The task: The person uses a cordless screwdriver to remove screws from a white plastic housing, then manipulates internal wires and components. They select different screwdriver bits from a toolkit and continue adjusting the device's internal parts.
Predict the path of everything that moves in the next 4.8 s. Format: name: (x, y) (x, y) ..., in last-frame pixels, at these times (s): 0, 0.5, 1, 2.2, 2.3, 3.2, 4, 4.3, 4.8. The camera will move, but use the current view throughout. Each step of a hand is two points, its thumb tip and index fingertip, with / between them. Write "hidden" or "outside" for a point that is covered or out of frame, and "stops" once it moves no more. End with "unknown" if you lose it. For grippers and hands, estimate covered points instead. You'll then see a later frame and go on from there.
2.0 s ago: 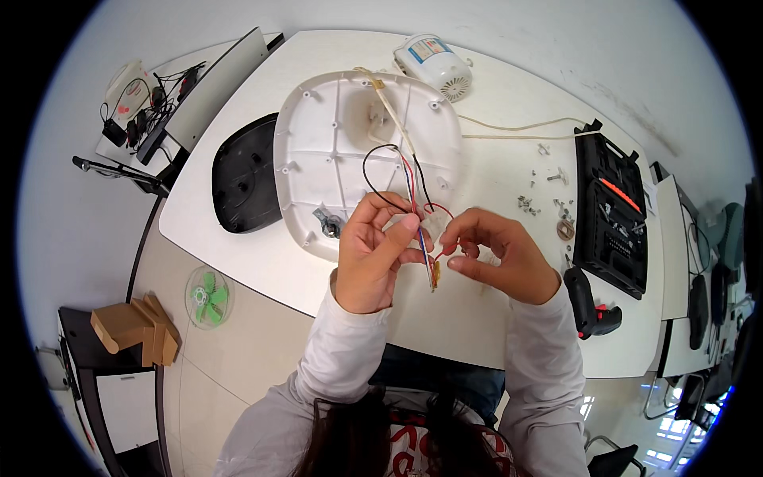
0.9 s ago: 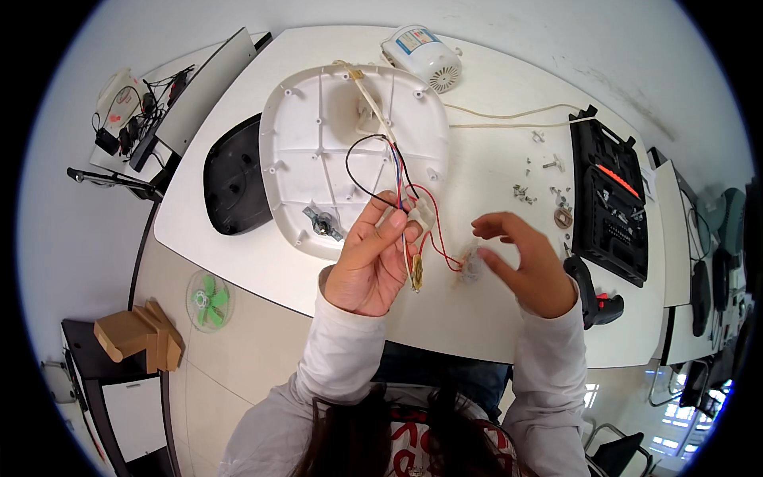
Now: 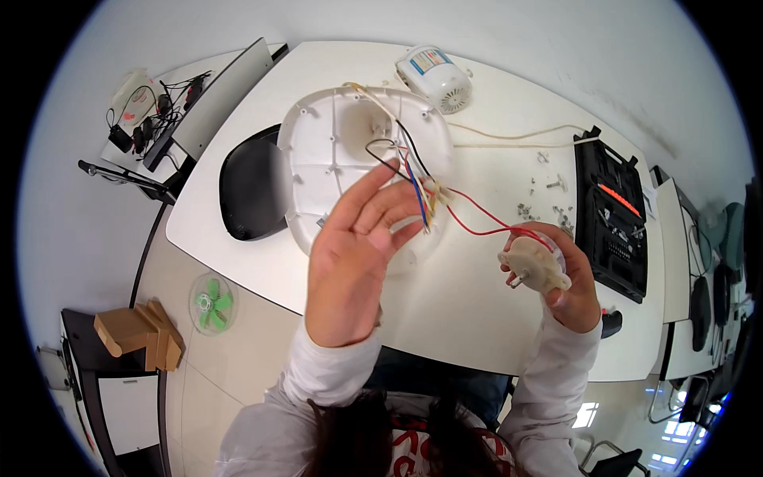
white plastic fan base housing: (361, 169) (361, 169) (361, 169) (431, 188) (435, 189) (419, 192) (428, 191) (427, 176) (422, 167)
round translucent timer switch with red leads: (534, 262) (492, 245) (473, 228) (477, 232) (481, 220) (540, 241) (554, 258) (558, 250) (542, 239)
multicolored wire bundle with cream cord: (417, 185) (448, 193) (445, 181) (472, 253) (472, 249) (482, 231) (469, 233) (481, 200) (460, 179)
left hand: (393, 232)/(391, 168) (441, 264)/(429, 194) (370, 223)/(374, 174) (344, 242)/(372, 192) (340, 243)/(364, 188) (340, 235)/(363, 192) (382, 234)/(408, 201) (366, 235)/(390, 182) (357, 219)/(374, 158)
right hand: (550, 308)/(515, 232) (486, 258)/(482, 183) (478, 244)/(464, 188) (485, 283)/(477, 231) (503, 276)/(475, 238) (485, 259)/(504, 221) (488, 259)/(488, 208) (553, 239)/(532, 205) (509, 257)/(514, 192)

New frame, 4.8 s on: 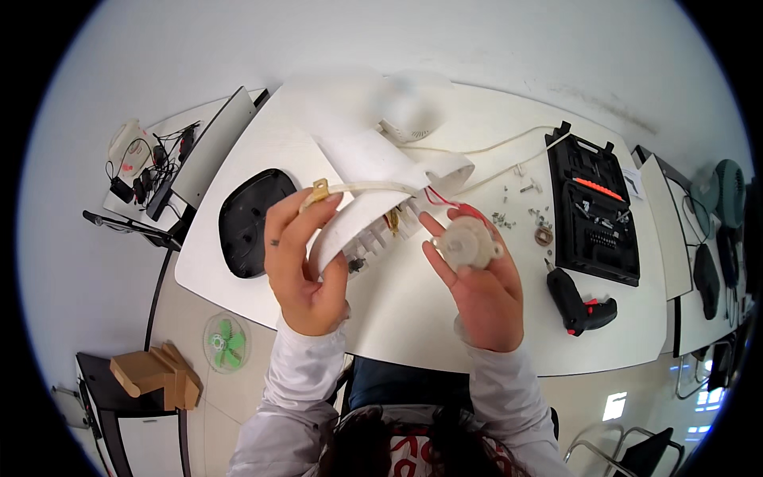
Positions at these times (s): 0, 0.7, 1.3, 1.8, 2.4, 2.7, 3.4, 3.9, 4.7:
white plastic fan base housing: (379, 197) (372, 206) (368, 205) (365, 205) (356, 198) (355, 197) (347, 190) (337, 183) (333, 189)
round translucent timer switch with red leads: (466, 244) (401, 195) (408, 181) (404, 181) (386, 174) (385, 183) (366, 184) (344, 173) (324, 197)
multicolored wire bundle with cream cord: (408, 203) (372, 194) (378, 187) (375, 179) (343, 148) (343, 152) (326, 147) (299, 141) (286, 155)
left hand: (327, 249)/(328, 199) (321, 223)/(317, 182) (307, 218)/(301, 183) (312, 212)/(287, 178) (286, 195)/(253, 162) (291, 198)/(257, 165) (281, 192)/(260, 162) (259, 192)/(250, 167) (240, 189)/(237, 212)
right hand: (465, 264)/(468, 204) (387, 211)/(406, 178) (378, 214)/(425, 159) (387, 203)/(422, 164) (390, 212)/(413, 155) (399, 204)/(405, 177) (430, 219)/(448, 177) (410, 223)/(412, 201) (418, 206)/(424, 193)

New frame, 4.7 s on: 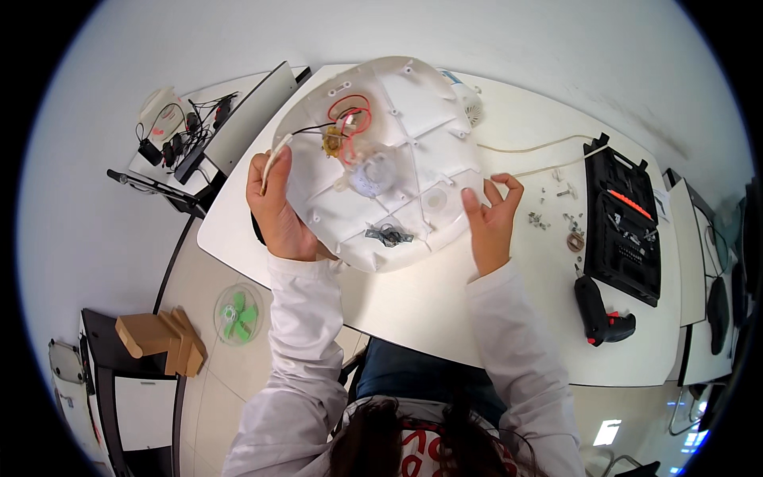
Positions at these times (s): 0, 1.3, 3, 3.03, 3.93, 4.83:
white plastic fan base housing: (379, 165) (407, 175) (452, 140) (472, 152) (571, 155) (428, 208)
round translucent timer switch with red leads: (371, 171) (372, 204) hidden hidden hidden (513, 262)
multicolored wire bundle with cream cord: (337, 123) (330, 130) hidden hidden hidden (375, 186)
left hand: (285, 151)/(279, 174) (354, 175)/(370, 179) (362, 144)/(377, 137) (364, 144)/(379, 137) (389, 141)/(400, 129) (280, 170)/(320, 172)
right hand: (461, 193)/(467, 182) (505, 177)/(481, 168) (521, 195)/(504, 189) (530, 201)/(511, 194) (583, 214)/(567, 205) (532, 192)/(511, 185)

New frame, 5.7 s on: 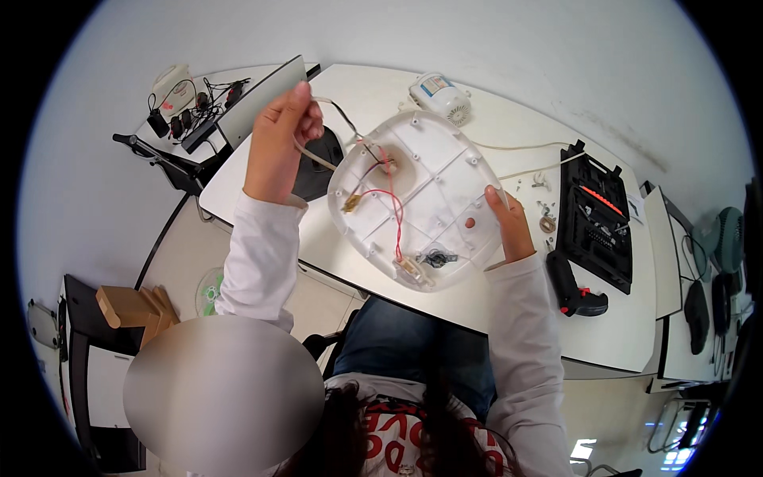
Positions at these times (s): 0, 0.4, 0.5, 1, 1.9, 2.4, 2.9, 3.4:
white plastic fan base housing: (415, 199) (421, 200) (423, 198) (439, 178) stops
round translucent timer switch with red leads: (414, 272) (400, 254) (399, 251) (406, 246) (433, 166) (430, 165) (422, 170) (422, 172)
multicolored wire bundle with cream cord: (373, 155) (400, 129) (409, 123) (409, 126) (434, 115) (429, 122) (411, 131) (411, 135)
left hand: (302, 83)/(312, 115) (366, 43)/(370, 76) (385, 35)/(385, 71) (349, 36)/(358, 75) (371, 122)/(379, 112) (426, 174)/(410, 125) (412, 173)/(392, 135) (416, 174)/(392, 141)
right hand: (489, 186)/(475, 199) (487, 197)/(472, 204) (489, 198)/(474, 203) (441, 256)/(452, 233) (442, 175)/(449, 156) (440, 179)/(446, 152) (435, 269)/(438, 244) (435, 268)/(437, 248)

